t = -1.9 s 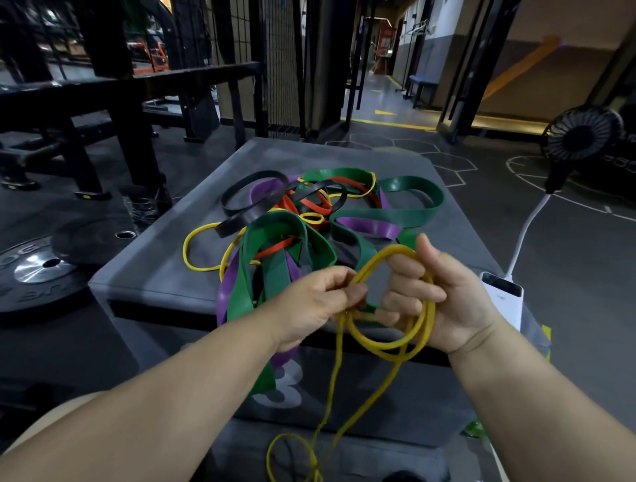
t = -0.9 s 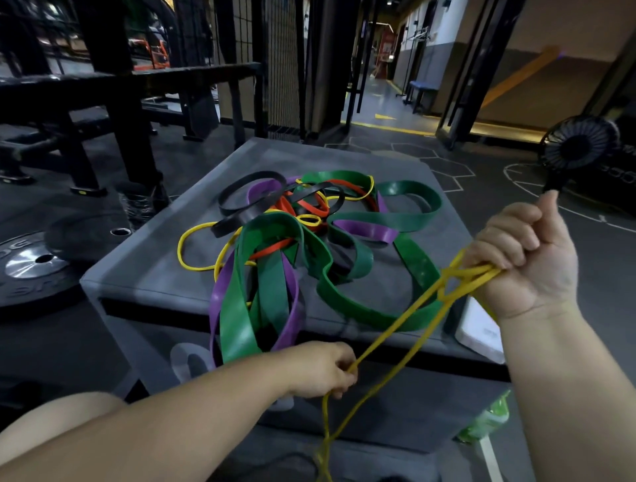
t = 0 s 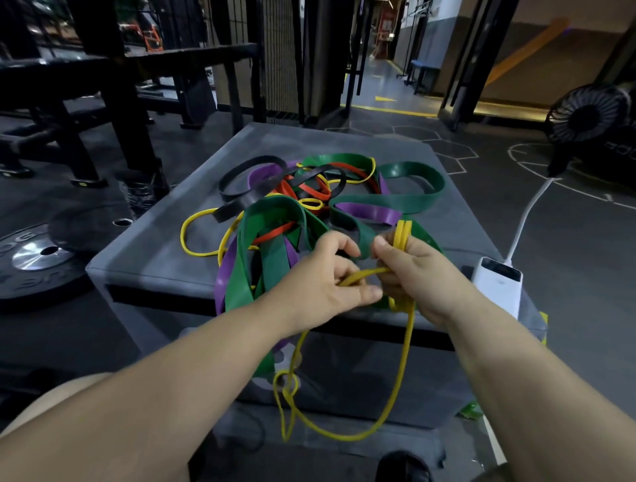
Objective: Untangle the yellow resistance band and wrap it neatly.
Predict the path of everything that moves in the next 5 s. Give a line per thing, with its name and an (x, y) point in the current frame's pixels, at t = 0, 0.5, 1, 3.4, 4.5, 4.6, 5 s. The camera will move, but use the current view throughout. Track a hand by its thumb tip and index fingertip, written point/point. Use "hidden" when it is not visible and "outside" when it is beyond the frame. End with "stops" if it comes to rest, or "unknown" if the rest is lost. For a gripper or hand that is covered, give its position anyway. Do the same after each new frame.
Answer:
yellow resistance band: (399, 293) (399, 300) (370, 322) (475, 274) (366, 341) (384, 338) (367, 331)
left hand: (379, 286)/(362, 257) (379, 265)/(386, 266) (374, 246)/(364, 241) (366, 300)/(364, 301) (374, 258)/(365, 252) (375, 253)/(370, 253) (373, 244)/(371, 266)
right hand: (375, 238)/(380, 255) (414, 213)/(373, 287) (373, 249)/(374, 303) (562, 151)/(546, 176) (369, 270)/(379, 307) (373, 264)/(388, 302) (389, 260)/(405, 289)

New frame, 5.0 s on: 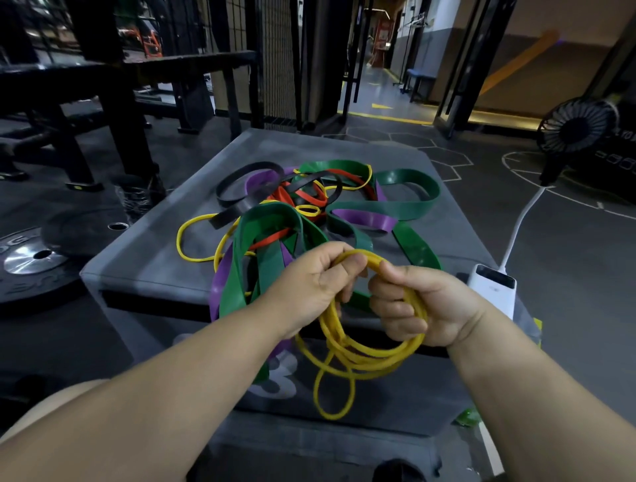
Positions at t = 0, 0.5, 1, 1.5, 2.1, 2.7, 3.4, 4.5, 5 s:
yellow resistance band: (363, 338) (381, 310) (450, 262) (459, 259) (458, 259) (398, 313) (390, 327) (432, 274) (463, 263)
left hand: (368, 252)/(366, 273) (368, 275)/(375, 281) (361, 322)/(365, 321) (354, 306)/(361, 317) (361, 309)/(366, 309) (392, 294)/(385, 290) (357, 264)/(349, 261) (343, 305)/(348, 303) (337, 282)/(344, 267)
right hand: (385, 268)/(400, 297) (403, 226)/(399, 252) (516, 176)/(500, 193) (533, 175)/(519, 193) (549, 176)/(533, 194) (368, 240)/(370, 268) (389, 258)/(377, 291) (478, 193)/(479, 225) (539, 188)/(538, 219)

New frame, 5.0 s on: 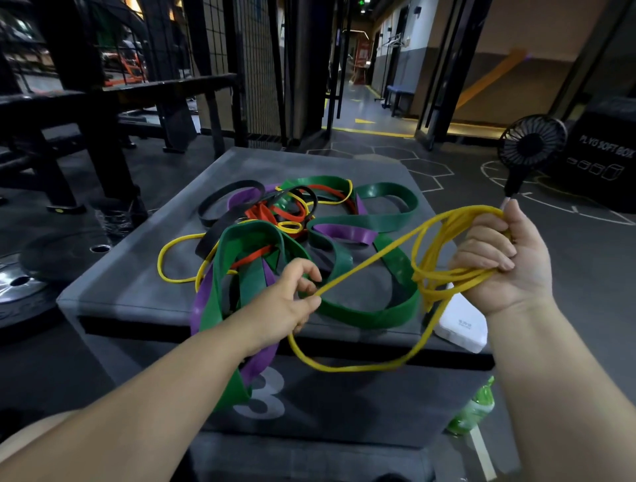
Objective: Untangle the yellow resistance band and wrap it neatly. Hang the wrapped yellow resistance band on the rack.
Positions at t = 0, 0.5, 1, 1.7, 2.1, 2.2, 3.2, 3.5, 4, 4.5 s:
yellow resistance band: (432, 273) (442, 273) (411, 281) (348, 310) (331, 332) (334, 335) (304, 291) (189, 304) hidden hidden
left hand: (316, 298)/(321, 282) (320, 347)/(325, 337) (308, 262)/(312, 273) (338, 279)/(332, 273) (342, 269)/(321, 261) (348, 293)/(339, 252) (299, 289)/(291, 276) (176, 302)/(179, 216) unknown
right hand: (497, 200)/(498, 230) (511, 201)/(511, 231) (466, 208)/(464, 238) (340, 261)/(319, 275) (326, 300)/(345, 305) (337, 301)/(343, 306) (341, 231)/(338, 246) (180, 228)/(207, 259) unknown

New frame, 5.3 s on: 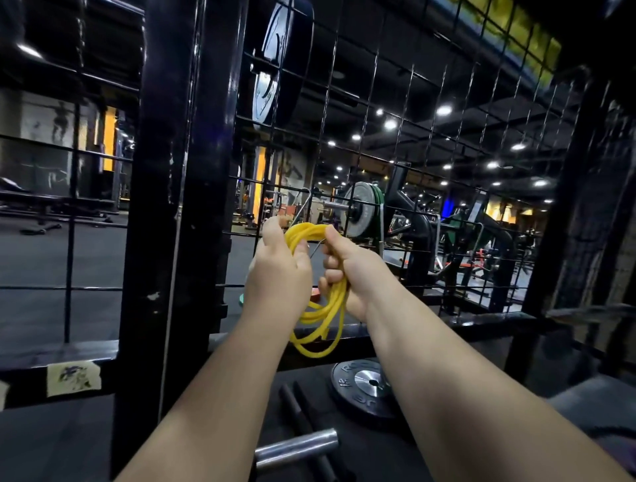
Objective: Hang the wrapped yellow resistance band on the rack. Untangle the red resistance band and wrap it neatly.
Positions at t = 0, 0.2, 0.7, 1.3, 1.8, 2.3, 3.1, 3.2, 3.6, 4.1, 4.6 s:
yellow resistance band: (318, 293) (314, 296) (313, 312) (303, 298) (300, 299) (299, 297) hidden hidden hidden hidden hidden
left hand: (298, 235)/(280, 215) (298, 240)/(296, 234) (312, 277)/(304, 277) (304, 324)/(298, 312) (305, 359)/(300, 364) (511, 434)/(500, 432) (611, 467)/(584, 464) (608, 470)/(573, 459) (603, 479)/(562, 460) outside outside
right hand: (325, 225)/(322, 249) (328, 228)/(318, 252) (326, 267)/(316, 281) (313, 306)/(317, 309) (332, 336)/(337, 338) (519, 414)/(520, 428) outside outside outside outside outside

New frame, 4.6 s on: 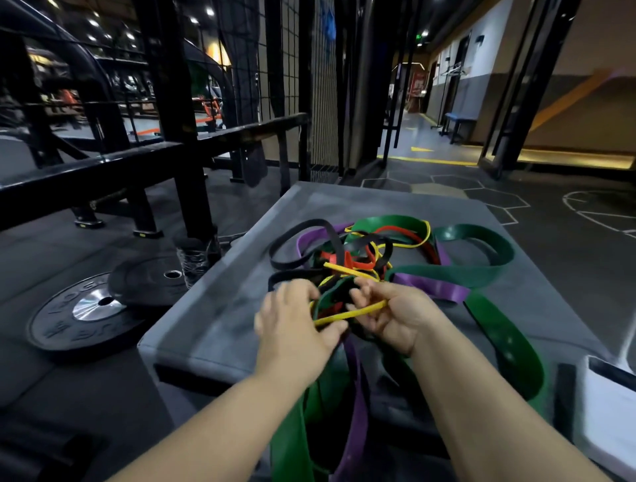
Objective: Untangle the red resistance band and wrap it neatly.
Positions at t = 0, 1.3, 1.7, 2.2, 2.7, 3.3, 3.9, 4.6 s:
yellow resistance band: (353, 296) (361, 295) (365, 293) (363, 278) (381, 265) (378, 271) (354, 313) (392, 356)
tangled bunch of multicolored resistance bands: (358, 283) (361, 297) (365, 299) (371, 280) (390, 234) (388, 258) stops
left hand: (347, 317)/(320, 292) (391, 353)/(331, 305) (378, 354)/(335, 309) (349, 327)/(330, 278) (347, 263)/(358, 217) (349, 282)/(360, 281) (351, 278)/(359, 288) (377, 307)/(387, 323)
right hand: (365, 281)/(355, 282) (384, 310)/(391, 309) (391, 308)/(399, 315) (394, 293)/(402, 310) (414, 270)/(419, 286) (424, 229)/(425, 255) (350, 320)/(383, 352) (406, 268)/(398, 270)

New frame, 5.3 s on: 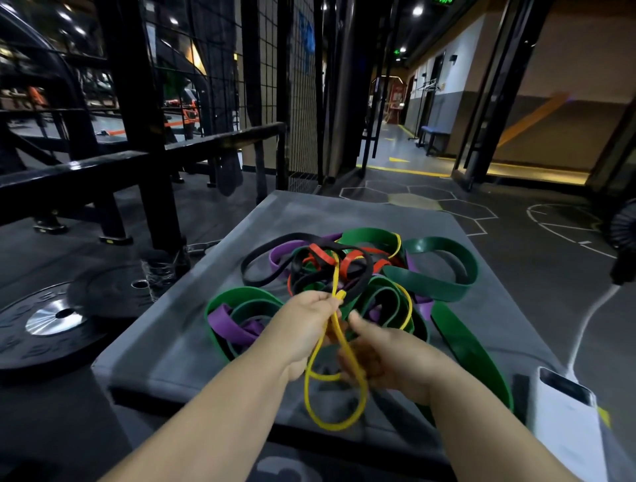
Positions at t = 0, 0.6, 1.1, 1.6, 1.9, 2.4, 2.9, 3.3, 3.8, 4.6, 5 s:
yellow resistance band: (336, 353) (390, 358) (334, 352) (370, 362) (366, 320) (368, 229) (366, 245) (415, 270) (362, 259) (397, 246) (371, 303)
left hand: (338, 298)/(346, 306) (370, 366)/(387, 381) (332, 277)/(350, 286) (383, 336)/(385, 373) (353, 275)/(374, 310) (379, 132)/(388, 132) (416, 178)/(414, 185) (391, 151)/(415, 178) (445, 161)/(437, 175) (394, 136)/(402, 142) (398, 252)/(399, 261)
right hand: (345, 311)/(336, 360) (394, 276)/(382, 286) (330, 325)/(319, 367) (389, 285)/(378, 293) (345, 319)/(351, 333) (396, 167)/(361, 211) (416, 143)/(413, 144) (378, 174)/(397, 196) (422, 147)/(401, 158) (420, 134)/(374, 194) (386, 217)/(392, 224)

